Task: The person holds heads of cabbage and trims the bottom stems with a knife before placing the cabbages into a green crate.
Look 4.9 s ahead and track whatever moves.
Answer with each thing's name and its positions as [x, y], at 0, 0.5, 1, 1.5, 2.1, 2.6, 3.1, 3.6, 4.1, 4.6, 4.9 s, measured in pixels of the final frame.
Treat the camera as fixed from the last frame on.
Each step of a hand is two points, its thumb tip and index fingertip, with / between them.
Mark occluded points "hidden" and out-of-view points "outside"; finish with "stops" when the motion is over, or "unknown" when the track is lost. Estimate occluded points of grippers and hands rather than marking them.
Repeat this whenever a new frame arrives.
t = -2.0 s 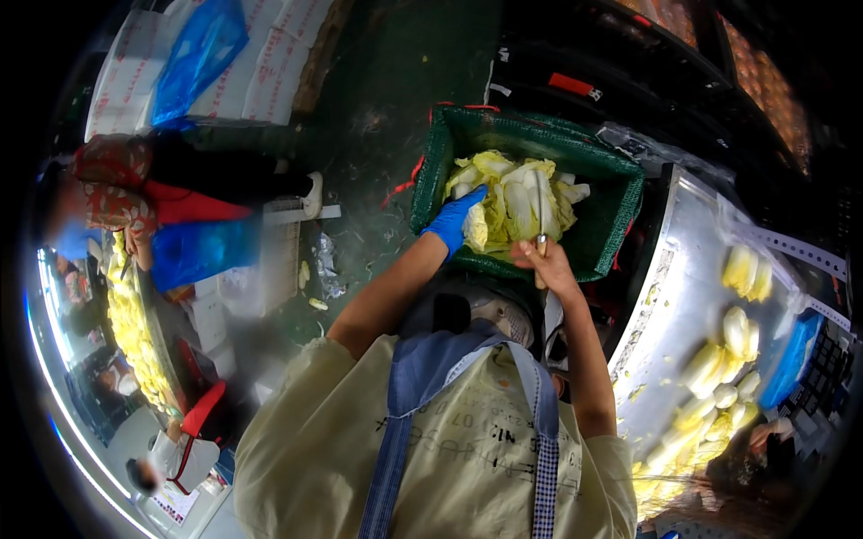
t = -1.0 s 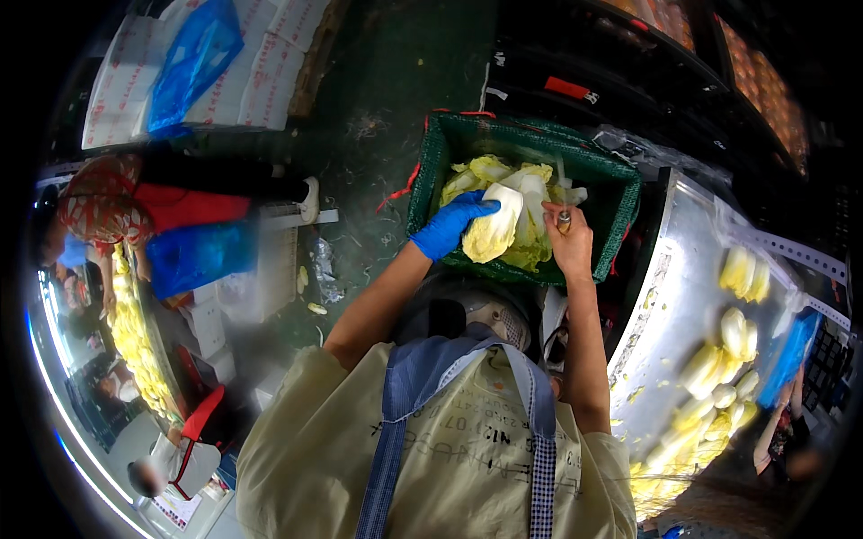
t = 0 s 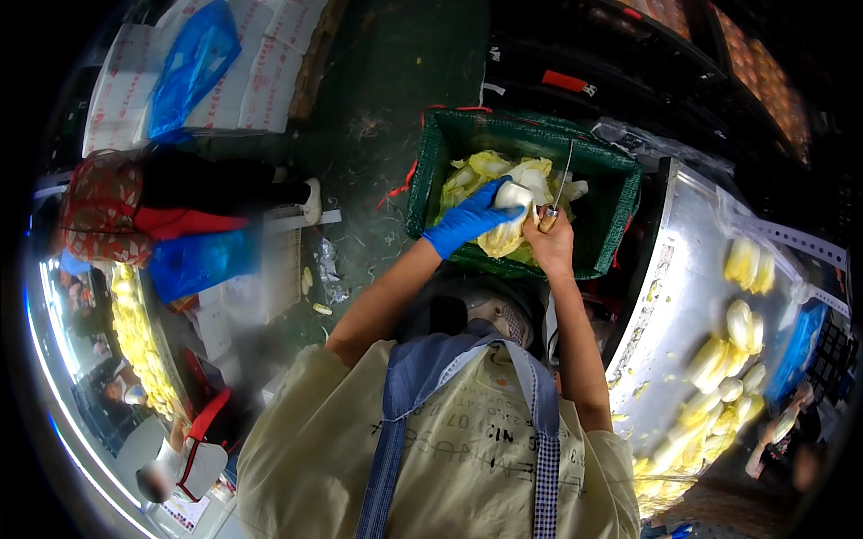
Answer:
knife with wooden handle: [558, 195] [556, 185] [570, 186] [547, 213] [581, 186] [575, 188] [555, 191] [558, 195] [561, 193] stops
small napa cabbage: [506, 218] [502, 208] [490, 216] [491, 233] [495, 226] [494, 227] [496, 213] [508, 218] [515, 224] stops
left hand: [520, 210]/[511, 188] [513, 203]/[505, 183] [501, 203]/[510, 188] [513, 243]/[517, 221] [511, 229]/[522, 204] [512, 226]/[518, 201] [503, 201]/[513, 186] [518, 211]/[519, 184] [525, 221]/[523, 188] stops
right hand: [527, 222]/[541, 215] [536, 211]/[548, 202] [531, 210]/[544, 194] [525, 214]/[534, 211] [536, 206]/[546, 208] [532, 206]/[544, 210] [512, 220]/[525, 206] [515, 226]/[532, 213] [523, 226]/[536, 214] [527, 224]/[546, 211] [531, 223]/[547, 208]

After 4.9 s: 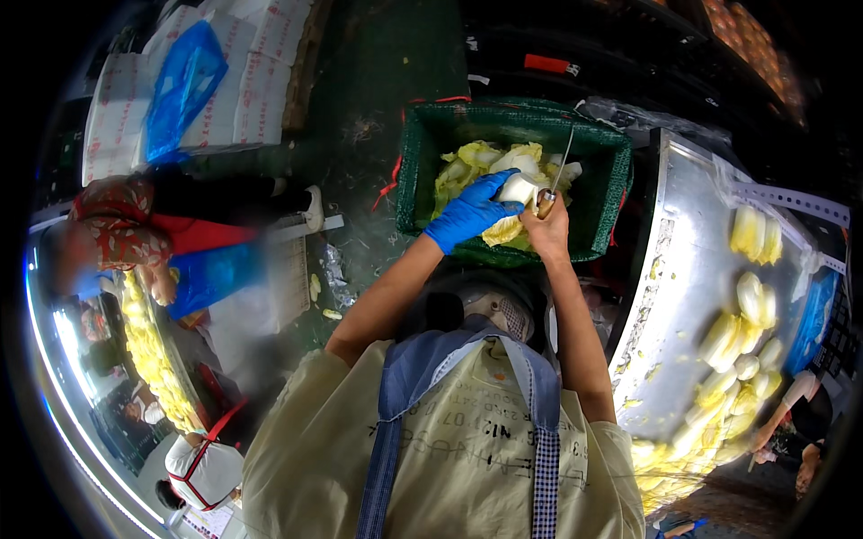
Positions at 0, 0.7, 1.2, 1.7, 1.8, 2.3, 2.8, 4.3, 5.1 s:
knife with wooden handle: [557, 178] [582, 181] [549, 174] [548, 177] [549, 178] [539, 181] [540, 182] [549, 178] [570, 178]
small napa cabbage: [511, 209] [471, 167] [492, 205] [496, 213] [496, 214] [494, 215] [497, 215] [497, 217] [500, 207]
left hand: [518, 206]/[516, 173] [469, 152]/[467, 142] [500, 196]/[505, 176] [509, 221]/[513, 186] [510, 219]/[513, 188] [507, 205]/[510, 189] [511, 205]/[516, 192] [505, 203]/[513, 191] [501, 189]/[503, 174]
right hand: [522, 208]/[538, 192] [552, 202]/[570, 194] [511, 205]/[521, 191] [509, 218]/[523, 199] [510, 218]/[524, 198] [505, 221]/[516, 198] [508, 220]/[521, 200] [510, 215]/[530, 207] [531, 201]/[547, 193]

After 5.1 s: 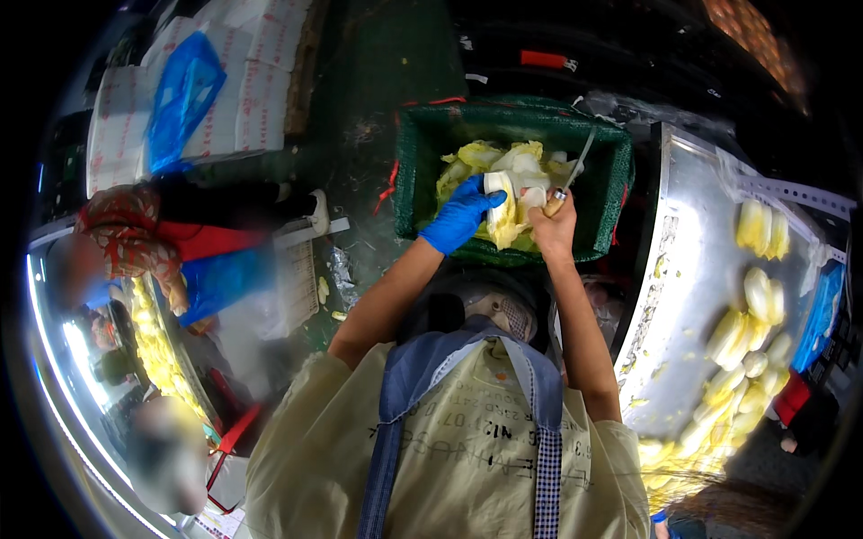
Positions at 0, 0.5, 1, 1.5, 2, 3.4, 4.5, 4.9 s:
knife with wooden handle: [570, 177] [568, 189] [559, 171] [548, 173] [501, 211] [541, 213] [491, 195] [500, 190]
small napa cabbage: [500, 209] [469, 175] [489, 191] [463, 198] [483, 200] [486, 199] stops
left hand: [500, 191]/[502, 175] [452, 161]/[457, 143] [473, 175]/[481, 163] [458, 169]/[481, 170] [499, 220]/[495, 187] [500, 215]/[488, 185] [496, 211]/[493, 192] [494, 209]/[484, 185]
right hand: [531, 201]/[547, 193] [546, 202]/[555, 191] [517, 200]/[534, 203] [514, 202]/[526, 211] [512, 235]/[526, 228] [521, 217]/[538, 219] [504, 221]/[520, 219] [513, 213]/[528, 215]

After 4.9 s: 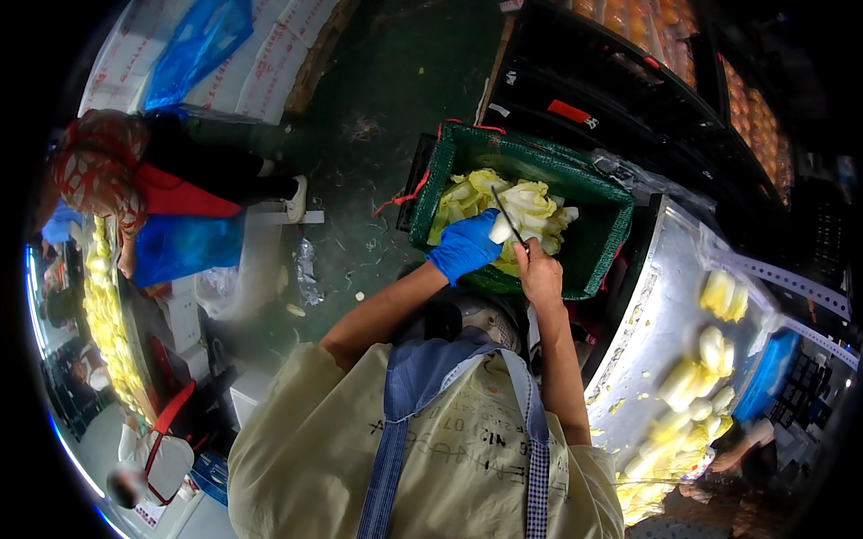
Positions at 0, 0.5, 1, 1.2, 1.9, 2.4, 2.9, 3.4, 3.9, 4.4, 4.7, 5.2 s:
knife with wooden handle: [510, 222] [549, 217] [574, 256] [594, 285] [663, 410] [662, 436] [661, 453] [624, 465] [642, 359] [573, 246] [561, 244] [540, 240]
small napa cabbage: [499, 229] [500, 230] [537, 270] [543, 279] [646, 390] [563, 502] hidden hidden hidden hidden hidden hidden
large napa cabbage: hidden hidden hidden hidden [663, 449] [663, 449] [664, 446] [636, 450] [613, 370] [512, 229] [477, 242] [466, 233]
left hand: [501, 238]/[496, 214] [489, 194]/[511, 201] [556, 265]/[559, 250] [570, 270]/[574, 258] [573, 241]/[584, 244] [538, 201]/[555, 208] [567, 259]/[571, 254] [574, 312]/[583, 286] [597, 366]/[629, 374] [524, 250]/[511, 214] [495, 244]/[487, 232] [481, 235]/[472, 229]
right hand: [518, 245]/[530, 250] [515, 243]/[531, 244] [545, 280]/[549, 260] [566, 288]/[575, 285] [644, 399]/[643, 400] [562, 505]/[554, 514] [641, 444]/[649, 456] [618, 451]/[612, 453] [601, 381]/[615, 369] [562, 268]/[570, 262] [559, 232]/[566, 230] [468, 272]/[467, 270]

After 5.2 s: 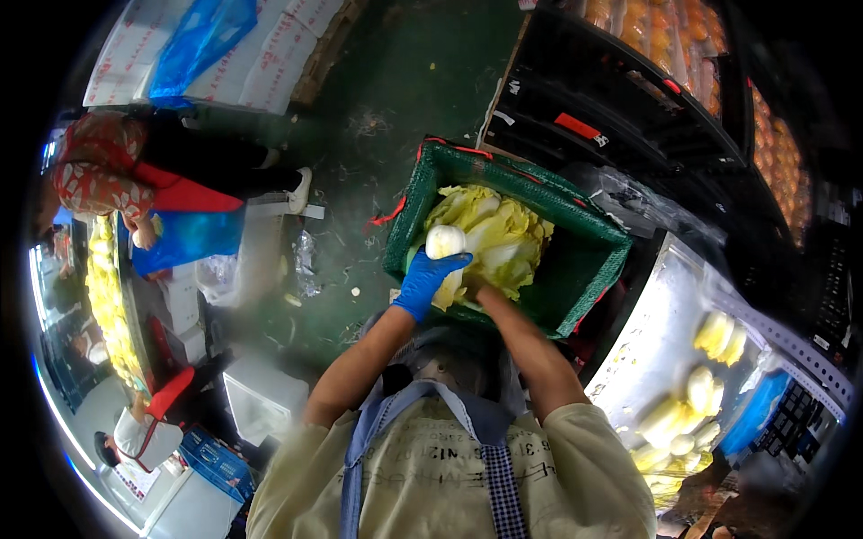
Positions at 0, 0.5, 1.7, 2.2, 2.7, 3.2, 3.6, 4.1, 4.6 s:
knife with wooden handle: [529, 263] [508, 257] [474, 242] [471, 241] [510, 231] [544, 242] [544, 239] [546, 230] [590, 237]
large napa cabbage: [446, 259] [453, 259] [464, 261] [461, 257] [475, 242] [493, 259] [483, 256] [490, 261] [461, 242]
left hand: [465, 258]/[458, 248] [468, 247]/[467, 232] [473, 279]/[460, 238] [471, 273]/[457, 239] [490, 266]/[472, 214] [495, 282]/[486, 222] [484, 276]/[479, 217] [494, 277]/[488, 229] [454, 222]/[465, 210]
right hand: [459, 283]/[459, 280] [512, 278]/[513, 282] [485, 271]/[505, 274] [483, 263]/[500, 265] [508, 260]/[516, 265] [490, 263]/[511, 255] [493, 262]/[514, 255] [498, 263]/[517, 254] [544, 263]/[561, 250]

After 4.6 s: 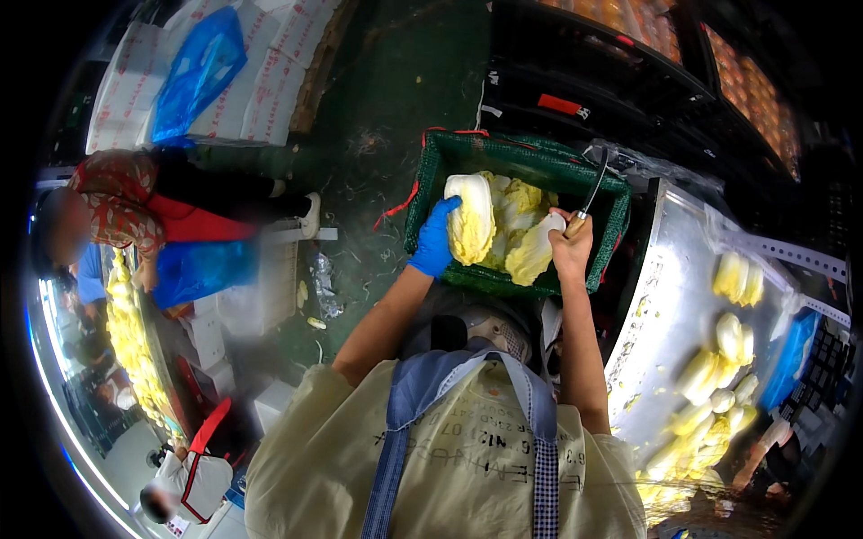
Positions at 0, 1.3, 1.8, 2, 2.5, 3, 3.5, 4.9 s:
knife with wooden handle: [589, 198] [563, 207] [559, 189] [572, 185] [566, 177] [539, 190] [565, 186] [542, 188]
large napa cabbage: [469, 218] [491, 240] [487, 232] [481, 232] [483, 227] [496, 230] [496, 225] [500, 232]
left hand: [460, 203]/[469, 193] [490, 219]/[488, 207] [498, 224]/[495, 206] [480, 215]/[493, 208] [485, 210]/[492, 204] [498, 225]/[501, 204] [490, 205]/[500, 200] [500, 216]/[499, 205]
right hand: [551, 230]/[565, 215] [524, 237]/[535, 222] [530, 226]/[540, 212] [543, 221]/[555, 209] [551, 216]/[564, 203] [505, 230]/[523, 211] [537, 222]/[548, 214] [519, 229]/[530, 216]

